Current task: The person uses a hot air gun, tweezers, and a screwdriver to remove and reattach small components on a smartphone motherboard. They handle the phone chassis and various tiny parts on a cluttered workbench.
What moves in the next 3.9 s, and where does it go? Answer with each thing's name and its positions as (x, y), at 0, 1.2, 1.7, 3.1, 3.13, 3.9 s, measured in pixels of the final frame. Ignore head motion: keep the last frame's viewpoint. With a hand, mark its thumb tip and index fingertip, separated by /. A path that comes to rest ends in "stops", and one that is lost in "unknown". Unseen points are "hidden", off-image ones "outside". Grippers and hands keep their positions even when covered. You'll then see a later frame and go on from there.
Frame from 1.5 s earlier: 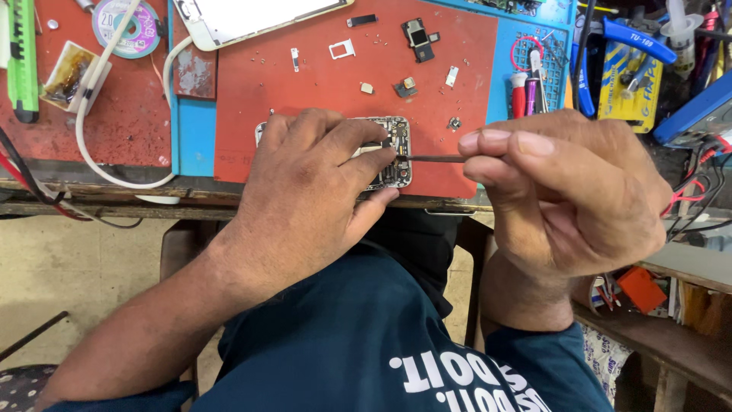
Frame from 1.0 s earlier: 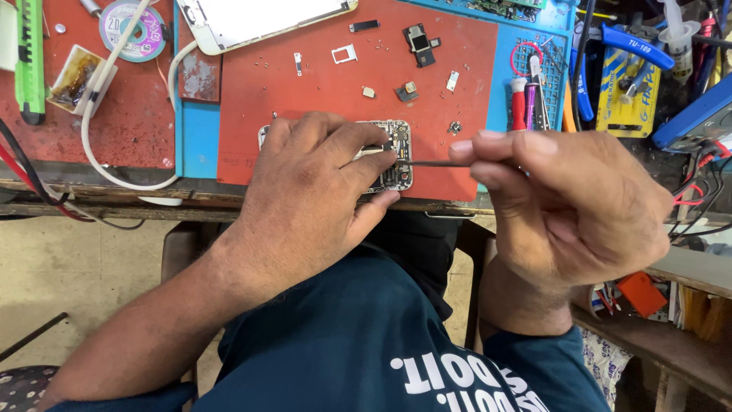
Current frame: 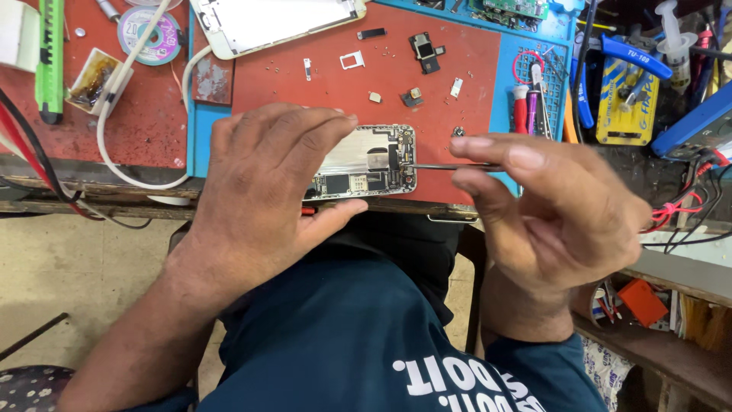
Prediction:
open smartphone chassis: (341, 161) (340, 162) (340, 162) (340, 162) (340, 162) (369, 254)
thin metal pry tool: (492, 168) (574, 198) (633, 152) hidden hidden (564, 159)
left hand: (358, 212)/(348, 119) (320, 220)/(262, 82) (229, 151)/(268, 76) (334, 209)/(333, 102) (333, 207)/(332, 99) (370, 293)/(344, 183)
right hand: (463, 161)/(521, 146) (621, 195)/(619, 201) (655, 173)/(653, 181) (579, 151)/(592, 161) (572, 158)/(584, 168) (404, 247)/(381, 248)

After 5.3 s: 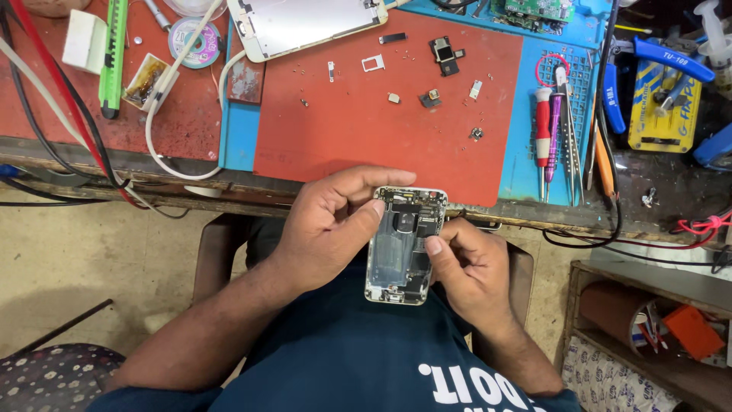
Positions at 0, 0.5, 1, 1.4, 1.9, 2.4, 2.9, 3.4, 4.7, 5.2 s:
open smartphone chassis: (405, 245) (400, 245) (408, 244) (413, 270) (402, 266) (393, 208) (392, 156) hidden (368, 169) (368, 169)
left hand: (380, 206)/(410, 181) (382, 207)/(407, 187) (388, 212)/(407, 171) (401, 246)/(410, 173) (391, 243)/(401, 171) (404, 261)/(404, 145) (364, 197)/(398, 117) (429, 156)/(461, 84) (380, 282)/(390, 282) (356, 236)/(348, 226)
right hand: (432, 239)/(429, 252) (424, 241)/(422, 253) (433, 241)/(430, 251) (479, 252)/(481, 223) (453, 256)/(453, 215) (415, 231)/(414, 218) (593, 198)/(603, 191) (537, 213)/(541, 209) (425, 292)/(409, 260) (463, 264)/(459, 249)

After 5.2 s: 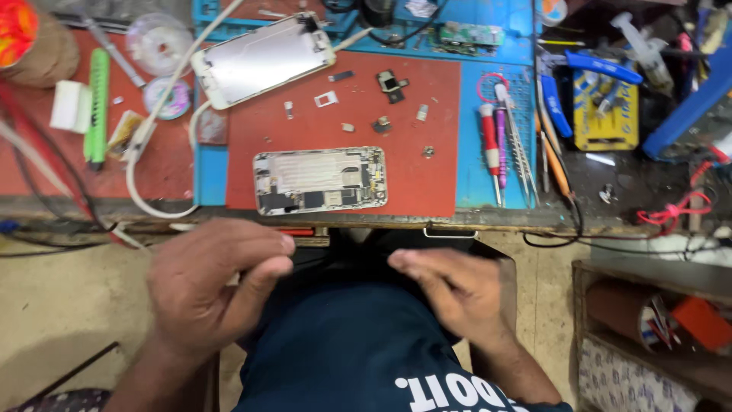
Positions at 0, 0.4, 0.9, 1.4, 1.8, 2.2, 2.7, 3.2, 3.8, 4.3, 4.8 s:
open smartphone chassis: (320, 181) (320, 181) (320, 181) (320, 181) (320, 181) (320, 181) (320, 181) (320, 181) (320, 181) (307, 193) (304, 199)
red and white screwdriver: (491, 148) (491, 148) (491, 148) (456, 136) (519, 155) (535, 156) (443, 266) (491, 149) (461, 139) (437, 135) (437, 135)
left hand: (292, 250)/(279, 241) (327, 237)/(312, 159) (320, 222)/(297, 142) (196, 261)/(124, 204) (134, 264)/(70, 235) (203, 234)/(163, 207) (378, 282)/(373, 266) (265, 312)/(246, 272) (308, 242)/(281, 192) (308, 231)/(295, 165) (213, 214)/(171, 187)
right hand: (414, 263)/(406, 250) (487, 165)/(498, 158) (493, 143)/(507, 135) (470, 146)/(483, 145) (539, 161)/(542, 170) (548, 159)/(572, 154) (432, 300)/(452, 281) (480, 167)/(504, 148) (462, 155)/(488, 135) (427, 203)/(434, 196) (384, 222)/(392, 215)

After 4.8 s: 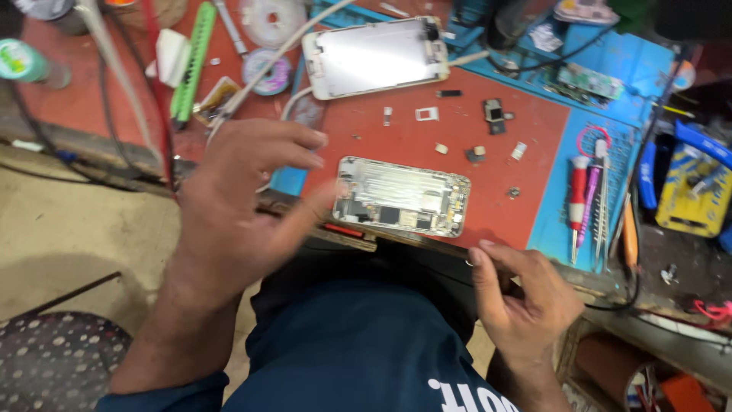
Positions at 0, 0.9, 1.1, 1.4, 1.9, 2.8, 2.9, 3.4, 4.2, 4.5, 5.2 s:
open smartphone chassis: (401, 197) (401, 197) (401, 197) (401, 197) (401, 197) (400, 195) (400, 195) (419, 255) (427, 308) (433, 310) (435, 311)
small dark metal bracket: (514, 192) (514, 192) (514, 192) (514, 192) (514, 192) (514, 192) (515, 195) (541, 241) (467, 271) (450, 269) (440, 265)
left hand: (342, 197)/(318, 160) (365, 136)/(390, 112) (368, 137)/(393, 107) (362, 134)/(393, 109) (409, 154)/(448, 122) (430, 242)/(462, 155) (429, 242)/(465, 154) (451, 299)/(461, 186) (442, 284)/(445, 245) (443, 285)/(451, 246) (437, 293)/(450, 250)
right hand: (475, 248)/(489, 244) (485, 267)/(498, 264) (483, 266)/(497, 262) (504, 261)/(518, 260) (511, 238)/(523, 232) (517, 196)/(550, 174) (516, 197)/(552, 178) (549, 249)/(581, 243) (472, 284)/(504, 261) (458, 276)/(506, 253) (441, 275)/(485, 252)

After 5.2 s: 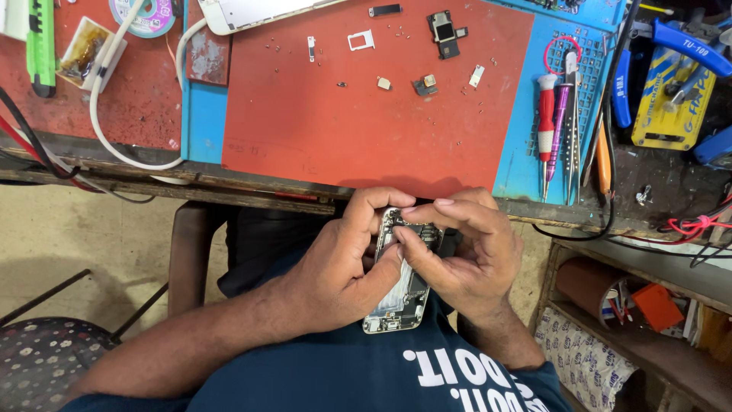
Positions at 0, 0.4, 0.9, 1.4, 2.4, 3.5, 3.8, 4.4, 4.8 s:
small dark metal bracket: (398, 222) (398, 218) hidden hidden hidden hidden (452, 219) (428, 220) (402, 221)
left hand: (399, 252)/(407, 203) (395, 253)/(406, 199) (394, 252)/(405, 200) (394, 250)/(407, 200) (390, 234)/(412, 197) (393, 243)/(413, 198) (395, 240)/(415, 195) (392, 241)/(416, 196) (390, 250)/(422, 198)
right hand: (402, 232)/(442, 201) (402, 228)/(442, 193) (398, 227)/(436, 193) (404, 230)/(446, 190) (422, 223)/(430, 206) (432, 218)/(468, 188) (462, 231)/(490, 203) (426, 236)/(460, 214) (405, 230)/(445, 194)

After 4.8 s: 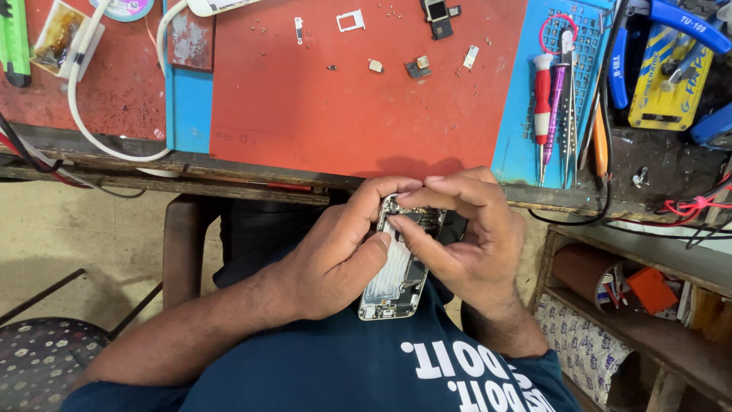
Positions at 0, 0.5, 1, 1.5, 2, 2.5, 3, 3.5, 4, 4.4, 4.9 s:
open smartphone chassis: (400, 256) (399, 256) (397, 258) (396, 256) (395, 259) (397, 253) (359, 251) (337, 203) (343, 148) (321, 145) (321, 145)
red and white screwdriver: (542, 111) (542, 111) (542, 111) (542, 111) (542, 111) (542, 111) (542, 111) (542, 111) (542, 111) (542, 111) (540, 95)
left hand: (381, 240)/(412, 185) (380, 227)/(412, 187) (390, 220)/(415, 193) (389, 213)/(413, 193) (390, 217)/(417, 193) (394, 199)/(422, 186) (389, 196)/(409, 131) (379, 209)/(386, 134) (343, 197)/(356, 106) (332, 198)/(332, 104) (300, 207)/(270, 164)
right hand: (396, 219)/(435, 180) (397, 225)/(433, 177) (404, 227)/(406, 209) (410, 222)/(410, 207) (416, 226)/(404, 205) (436, 210)/(414, 188) (427, 220)/(425, 194) (415, 210)/(419, 189) (469, 181)/(473, 171) (554, 105)/(566, 108) (537, 108)/(556, 103)

